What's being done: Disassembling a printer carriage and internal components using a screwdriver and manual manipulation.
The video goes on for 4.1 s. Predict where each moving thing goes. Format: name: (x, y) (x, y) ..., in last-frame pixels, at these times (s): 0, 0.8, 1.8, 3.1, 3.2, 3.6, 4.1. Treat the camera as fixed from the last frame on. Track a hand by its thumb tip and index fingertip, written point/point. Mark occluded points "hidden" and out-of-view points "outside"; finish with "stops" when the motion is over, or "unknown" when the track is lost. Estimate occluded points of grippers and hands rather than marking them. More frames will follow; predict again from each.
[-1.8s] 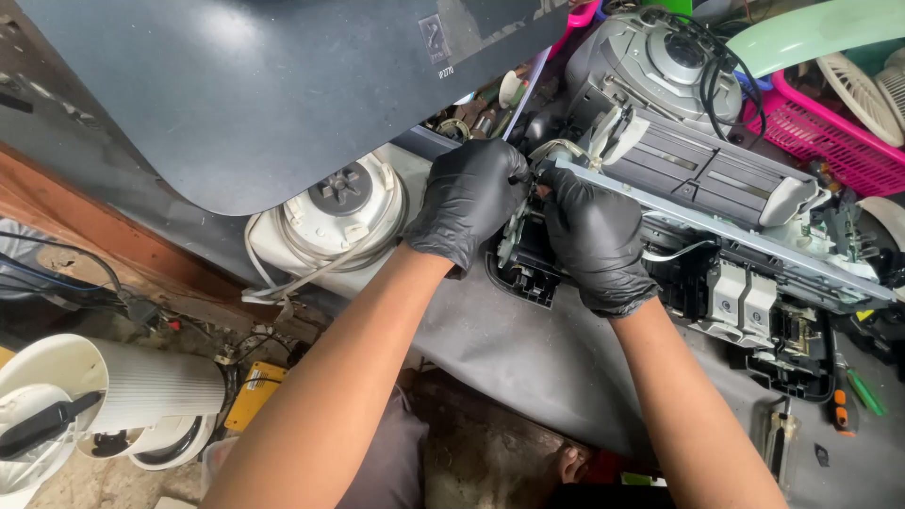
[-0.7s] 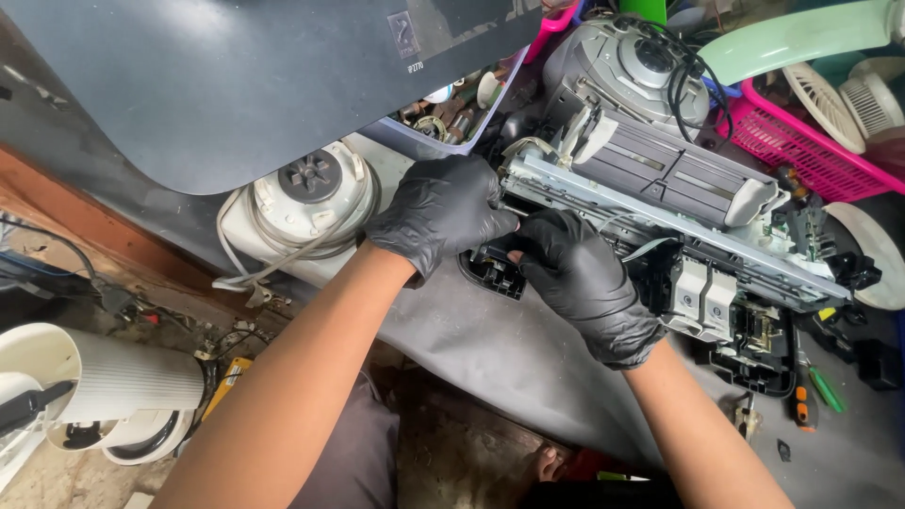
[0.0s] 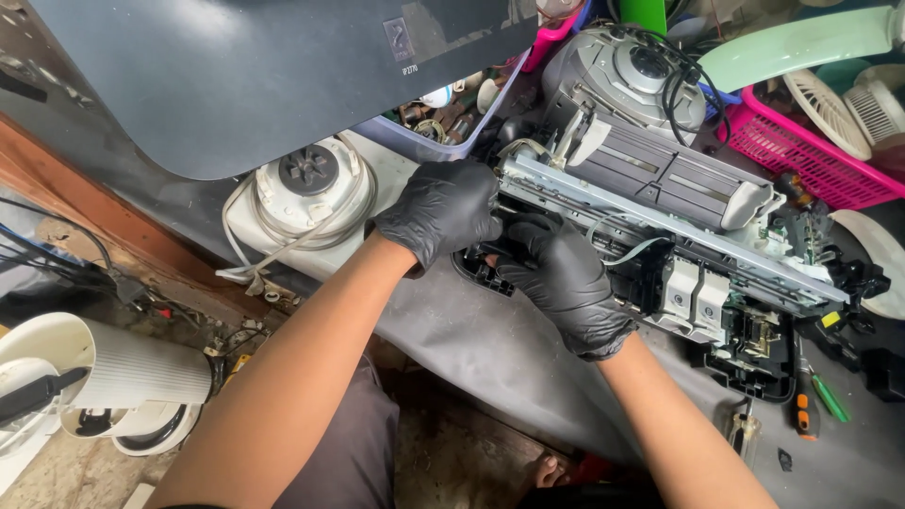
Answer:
left hand: (494, 216)/(477, 217) (493, 199)/(468, 214) (506, 189)/(489, 182) (482, 194)/(486, 177) (485, 193)/(490, 171) (484, 182)/(492, 169) (480, 182)/(493, 178)
right hand: (491, 259)/(499, 233) (494, 266)/(505, 237) (501, 250)/(510, 220) (511, 256)/(517, 237) stops

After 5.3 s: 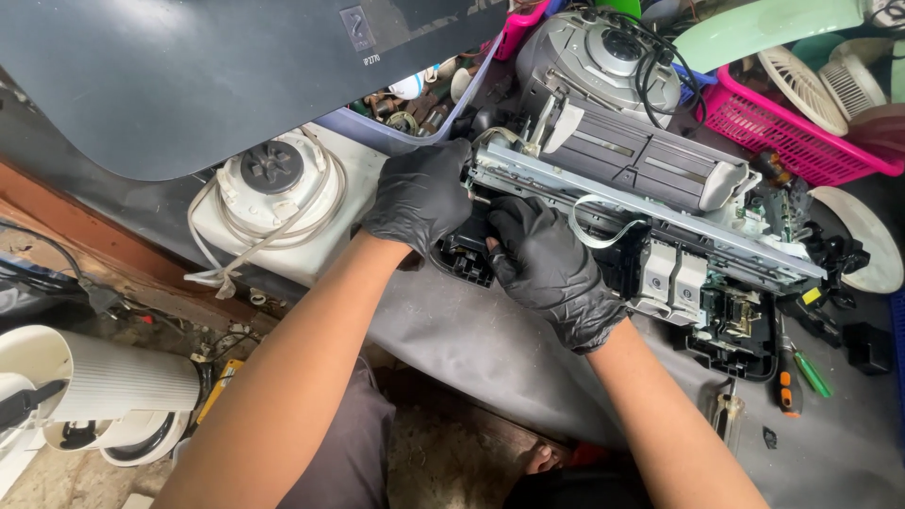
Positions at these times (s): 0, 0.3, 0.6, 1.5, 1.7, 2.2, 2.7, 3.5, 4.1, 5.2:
left hand: (469, 187)/(467, 167) (470, 182)/(464, 158) (463, 188)/(456, 154) (462, 189)/(462, 163) (461, 195)/(462, 170) (459, 200)/(464, 166) (463, 200)/(465, 168) (456, 204)/(457, 166) (458, 210)/(460, 168) (457, 223)/(462, 163)

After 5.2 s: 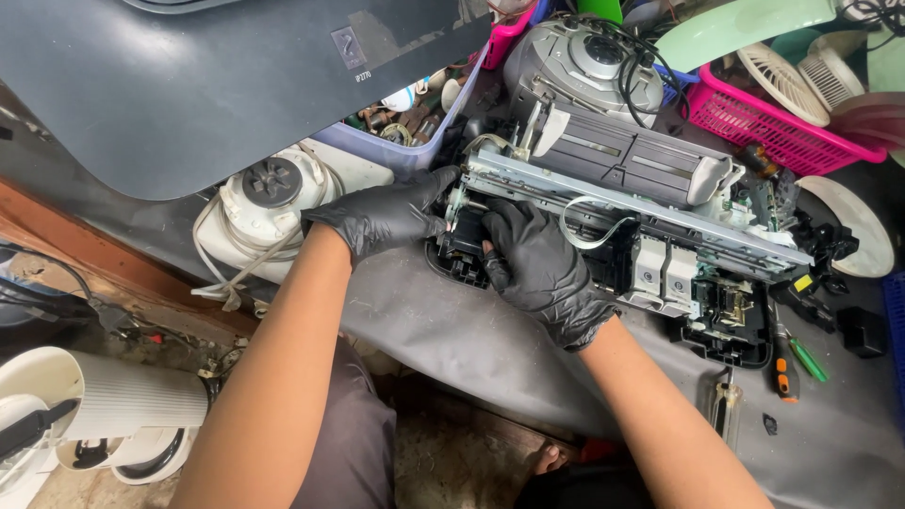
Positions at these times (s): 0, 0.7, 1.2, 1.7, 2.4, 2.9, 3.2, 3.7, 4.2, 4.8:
left hand: (451, 228)/(454, 170) (462, 215)/(451, 167) (455, 219)/(450, 168) (455, 208)/(449, 171) (462, 181)/(449, 188) (465, 261)/(481, 227) (480, 259)/(489, 224) (468, 258)/(475, 226) (482, 257)/(484, 238) (595, 279)/(592, 255)
right hand: (484, 246)/(486, 222) (484, 248)/(487, 217) (483, 243)/(485, 215) (481, 250)/(488, 221) (482, 247)/(487, 229) (501, 267)/(484, 235) (499, 263)/(484, 228) (508, 260)/(505, 235) (502, 267)/(512, 251) (641, 269)/(638, 262)

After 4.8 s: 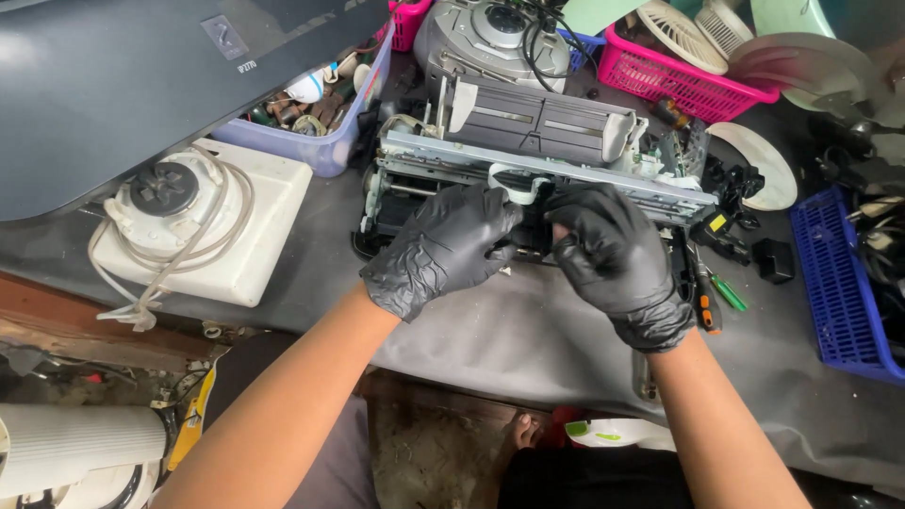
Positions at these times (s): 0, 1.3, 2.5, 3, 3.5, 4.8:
printer carriage with grey cartridge covers: (566, 238) (465, 224) (485, 216) stops
left hand: (514, 244)/(508, 222) (498, 185)/(495, 137) (577, 244)/(623, 171) (545, 191)/(565, 159) (536, 178)/(557, 161) (516, 139)/(530, 84)
right hand: (550, 228)/(548, 222) (474, 221)/(487, 172) (619, 272)/(626, 242) (596, 231)/(594, 212) (585, 217)/(589, 201) (552, 174)/(553, 143)

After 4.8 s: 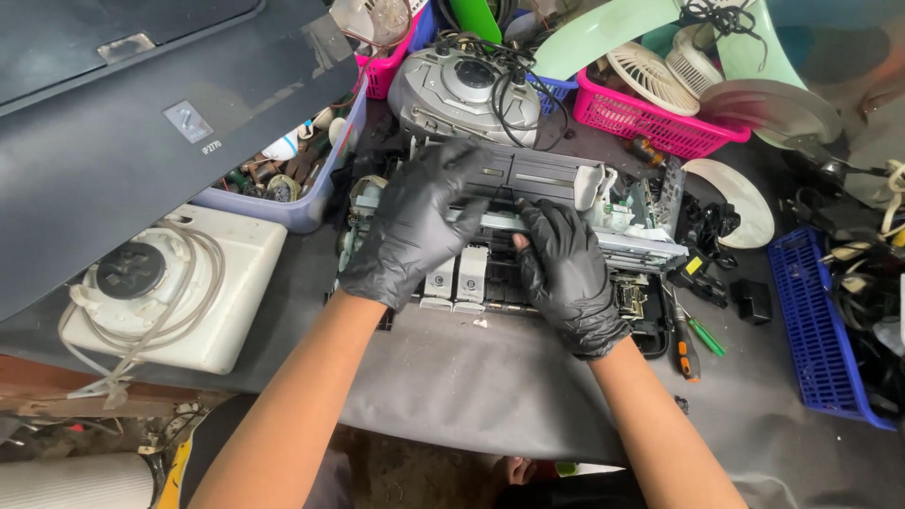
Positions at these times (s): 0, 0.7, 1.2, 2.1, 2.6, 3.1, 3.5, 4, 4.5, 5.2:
left hand: (481, 203)/(492, 152) (456, 200)/(451, 114) (462, 204)/(452, 127) (460, 188)/(434, 142) (382, 179)/(406, 160) (476, 211)/(457, 207) (478, 214)/(451, 219) (498, 239)/(486, 209) (537, 280)/(548, 215) (508, 231)/(511, 215)
right hand: (519, 236)/(519, 205) (522, 217)/(541, 176) (496, 229)/(516, 167) (498, 235)/(516, 185) (504, 239)/(521, 202) (506, 241)/(529, 206) (508, 240)/(529, 205) (590, 218)/(590, 196) (654, 245)/(632, 215) (564, 243)/(561, 218)

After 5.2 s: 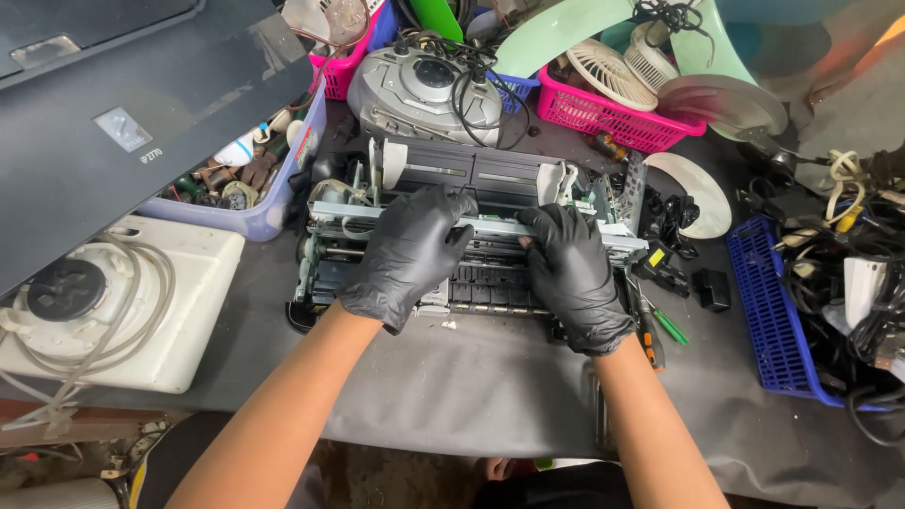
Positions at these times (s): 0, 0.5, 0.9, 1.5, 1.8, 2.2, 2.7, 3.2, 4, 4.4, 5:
orange and black screwdriver: (648, 339) (648, 339) (648, 339) (648, 339) (648, 339) (648, 339) (653, 318) (674, 308) (667, 297) (654, 300) (636, 297)
left hand: (469, 232)/(472, 215) (470, 229)/(470, 219) (472, 229)/(476, 214) (480, 240)/(489, 201) (563, 295)/(598, 246) (623, 275)/(651, 223) (611, 268)/(645, 224) stops
right hand: (527, 242)/(523, 216) (517, 242)/(507, 219) (523, 238)/(522, 217) (577, 267)/(580, 221) (654, 293)/(656, 268) (661, 326)/(672, 306) (644, 332)/(655, 323) (664, 311)/(667, 307) (661, 308)/(659, 300) (655, 308)/(650, 301) (634, 303)/(634, 293)

